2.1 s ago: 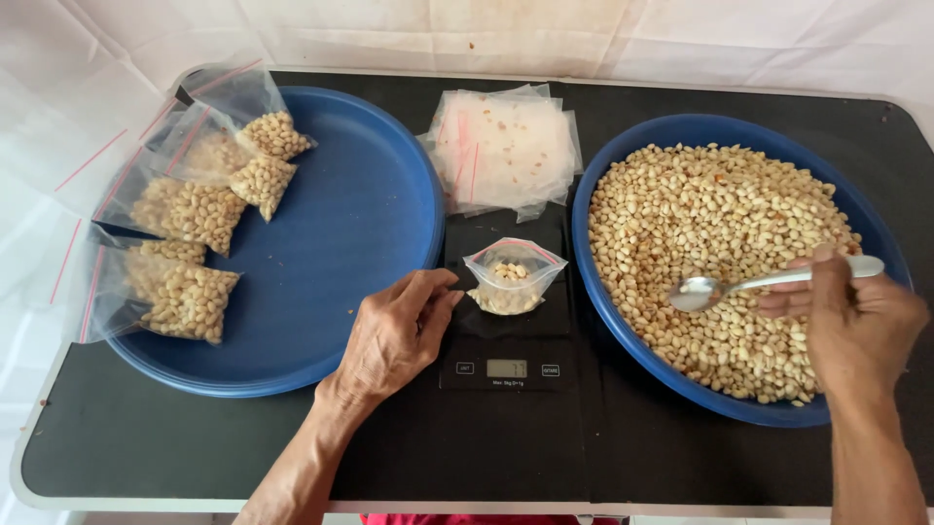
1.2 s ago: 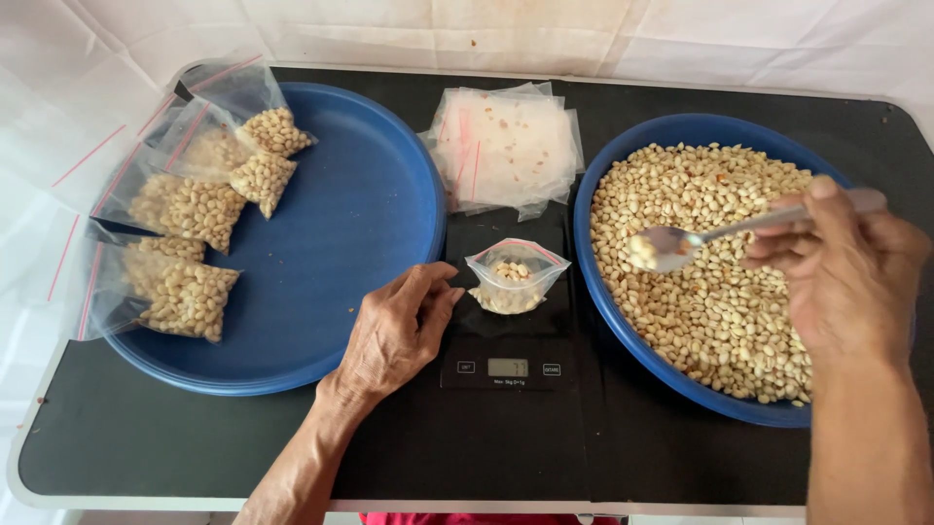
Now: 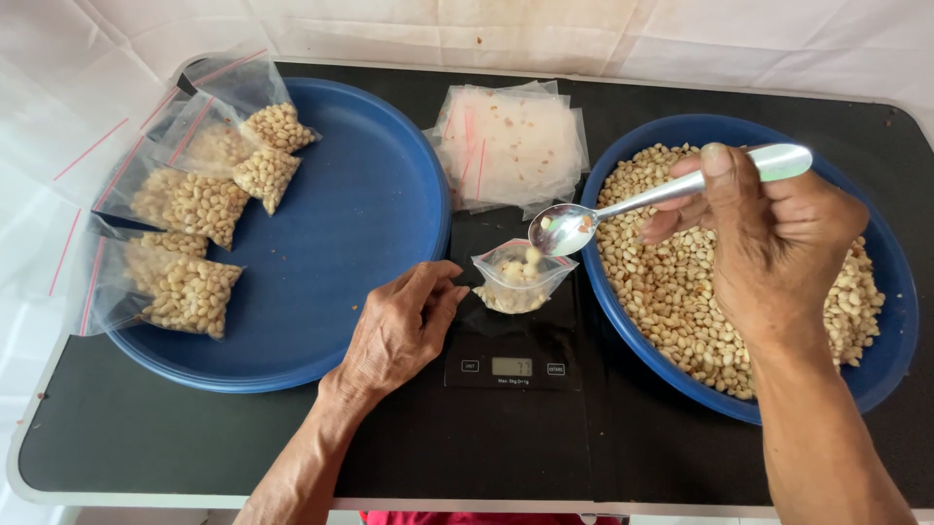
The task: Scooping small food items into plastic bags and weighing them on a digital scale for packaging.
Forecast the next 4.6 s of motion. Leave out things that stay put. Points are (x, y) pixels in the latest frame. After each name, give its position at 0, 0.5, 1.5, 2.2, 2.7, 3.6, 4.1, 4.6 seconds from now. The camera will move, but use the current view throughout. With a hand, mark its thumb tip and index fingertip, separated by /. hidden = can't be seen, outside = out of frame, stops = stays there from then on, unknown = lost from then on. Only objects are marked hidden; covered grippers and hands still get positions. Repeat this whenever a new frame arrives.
metal spoon: (660, 193) (664, 194) (715, 215) (707, 212) (694, 205) (711, 212) (732, 250) (787, 241)
open zip bag of peanuts: (520, 279) (520, 279) (523, 259) (516, 276) stops
left hand: (462, 293)/(459, 273) (498, 339)/(465, 245) (524, 279)/(504, 213) (514, 310)/(491, 207) (505, 313)/(489, 206) stops
right hand: (703, 166)/(675, 170) (725, 154)/(694, 186) (784, 175)/(742, 198) (781, 172)/(737, 191) (767, 163)/(722, 186) (794, 199)/(739, 211) (771, 217)/(751, 230) (847, 210)/(815, 233)

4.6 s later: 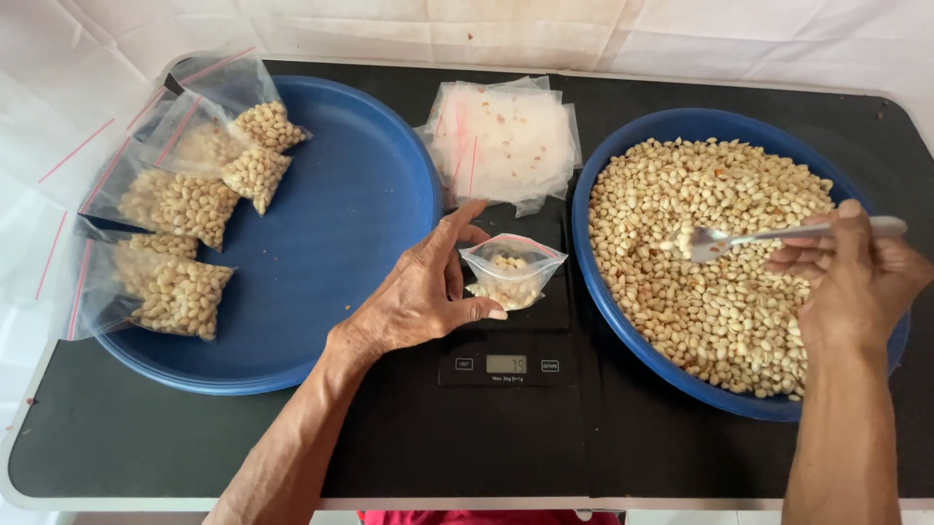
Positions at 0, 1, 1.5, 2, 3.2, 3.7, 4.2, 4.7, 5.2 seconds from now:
metal spoon: (781, 233) (775, 240) (762, 253) (716, 188) (688, 192) (710, 204) (745, 234) (736, 257) (767, 217)
right hand: (840, 201)/(808, 225) (832, 202)/(800, 222) (815, 219)/(785, 244) (780, 134)/(752, 162) (742, 151)/(702, 179) (772, 163)/(729, 184) (800, 197)/(763, 216) (782, 226)/(757, 238) (841, 179)/(803, 200)

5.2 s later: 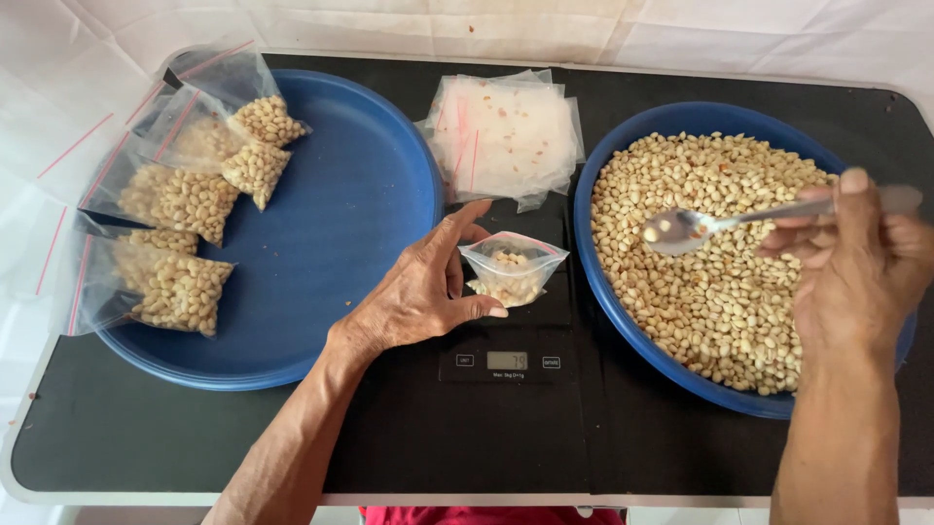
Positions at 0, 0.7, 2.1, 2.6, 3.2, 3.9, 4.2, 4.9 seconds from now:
metal spoon: (771, 213) (659, 181) (747, 306) (750, 305) (764, 288) (753, 249) (729, 265) (790, 244)
right hand: (846, 174)/(807, 196) (710, 142)/(676, 158) (751, 316)/(746, 296) (772, 313)/(759, 298) (826, 262)/(789, 271) (819, 208)/(774, 228) (774, 237)/(748, 249) (865, 215)/(821, 229)

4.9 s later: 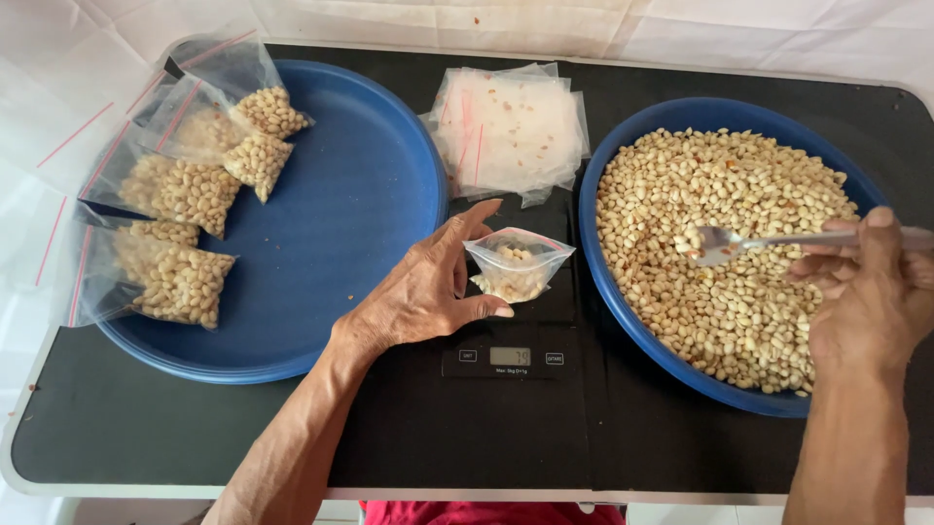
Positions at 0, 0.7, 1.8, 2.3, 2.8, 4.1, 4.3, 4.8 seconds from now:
metal spoon: (798, 241) (667, 176) (656, 179) (655, 177) (656, 177) (730, 228) (634, 236) (560, 238)
left hand: (508, 308)/(498, 204) (503, 309)/(482, 193) (543, 316)/(545, 236) (549, 309)/(546, 230) (540, 302)/(538, 218) (488, 286)/(474, 208) (489, 294)/(477, 208) (506, 300)/(496, 210)
right hand: (875, 213)/(830, 227) (735, 124)/(701, 150) (712, 137)/(676, 164) (710, 133)/(675, 158) (710, 131)/(680, 172) (819, 222)/(768, 227) (693, 232)/(654, 234) (578, 231)/(560, 226)

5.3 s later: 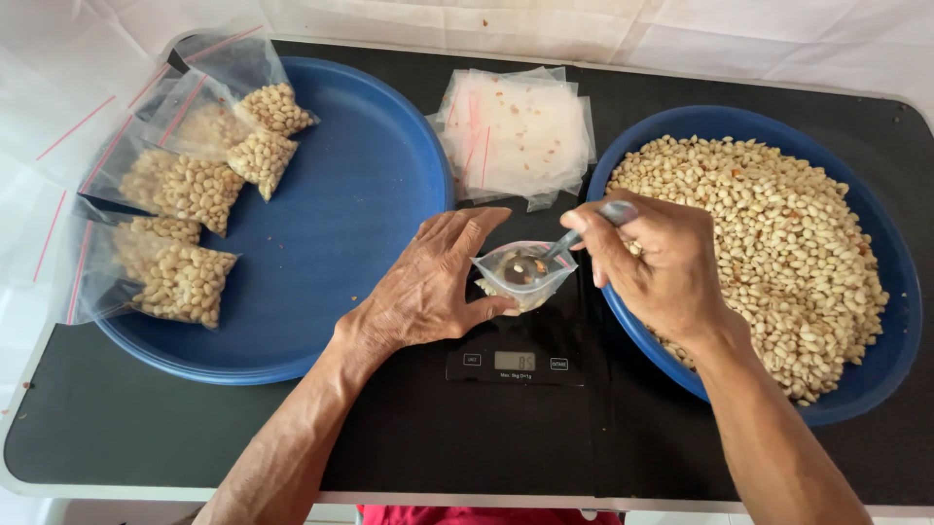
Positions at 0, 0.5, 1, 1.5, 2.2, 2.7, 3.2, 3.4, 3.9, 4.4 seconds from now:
metal spoon: (569, 239) (575, 232) (597, 216) (640, 216) (741, 238) (826, 267) (731, 285) (614, 280) (573, 247) (599, 235)
right hand: (579, 219)/(573, 234) (603, 193)/(578, 213) (644, 166)/(618, 186) (692, 166)/(670, 187) (805, 194)/(782, 220) (843, 278)/(828, 273) (847, 320)/(781, 278) (633, 299)/(620, 275) (590, 224)/(578, 239) (643, 205)/(610, 214)

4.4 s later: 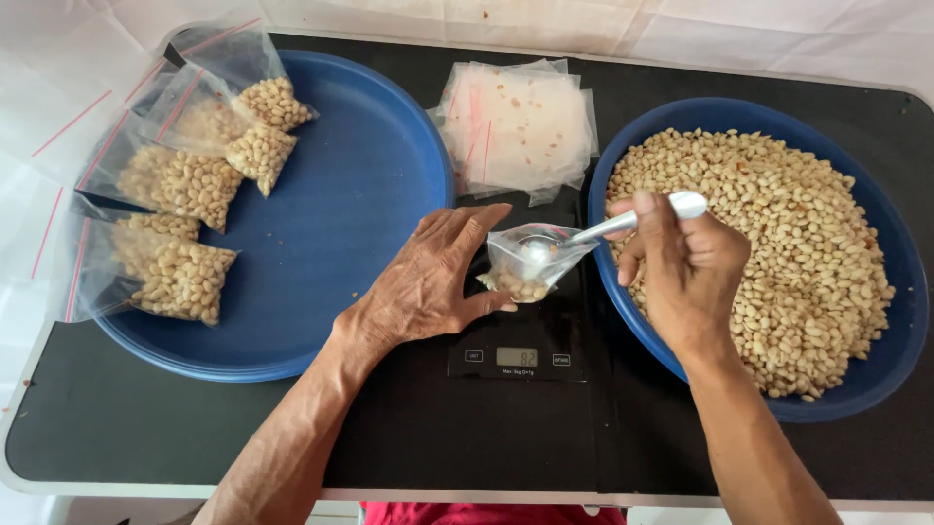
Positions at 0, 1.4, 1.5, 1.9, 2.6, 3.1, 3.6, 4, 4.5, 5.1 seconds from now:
metal spoon: (601, 229) (632, 224) (633, 227) (650, 220) (673, 217) (676, 218) (670, 217) (663, 212) (668, 222) (601, 252)
left hand: (510, 299)/(514, 200) (516, 312)/(503, 206) (517, 309)/(502, 207) (515, 307)/(502, 205) (516, 296)/(500, 206) (555, 312)/(555, 234) (556, 312)/(559, 228) (544, 310)/(541, 223) (504, 295)/(486, 191) (515, 308)/(505, 205)
right hand: (647, 198)/(613, 208) (699, 179)/(666, 210) (702, 178)/(666, 205) (722, 175)/(679, 202) (749, 192)/(693, 207) (750, 191)/(693, 210) (748, 190)/(693, 205) (744, 183)/(700, 214) (747, 196)/(697, 213) (637, 237)/(612, 242)

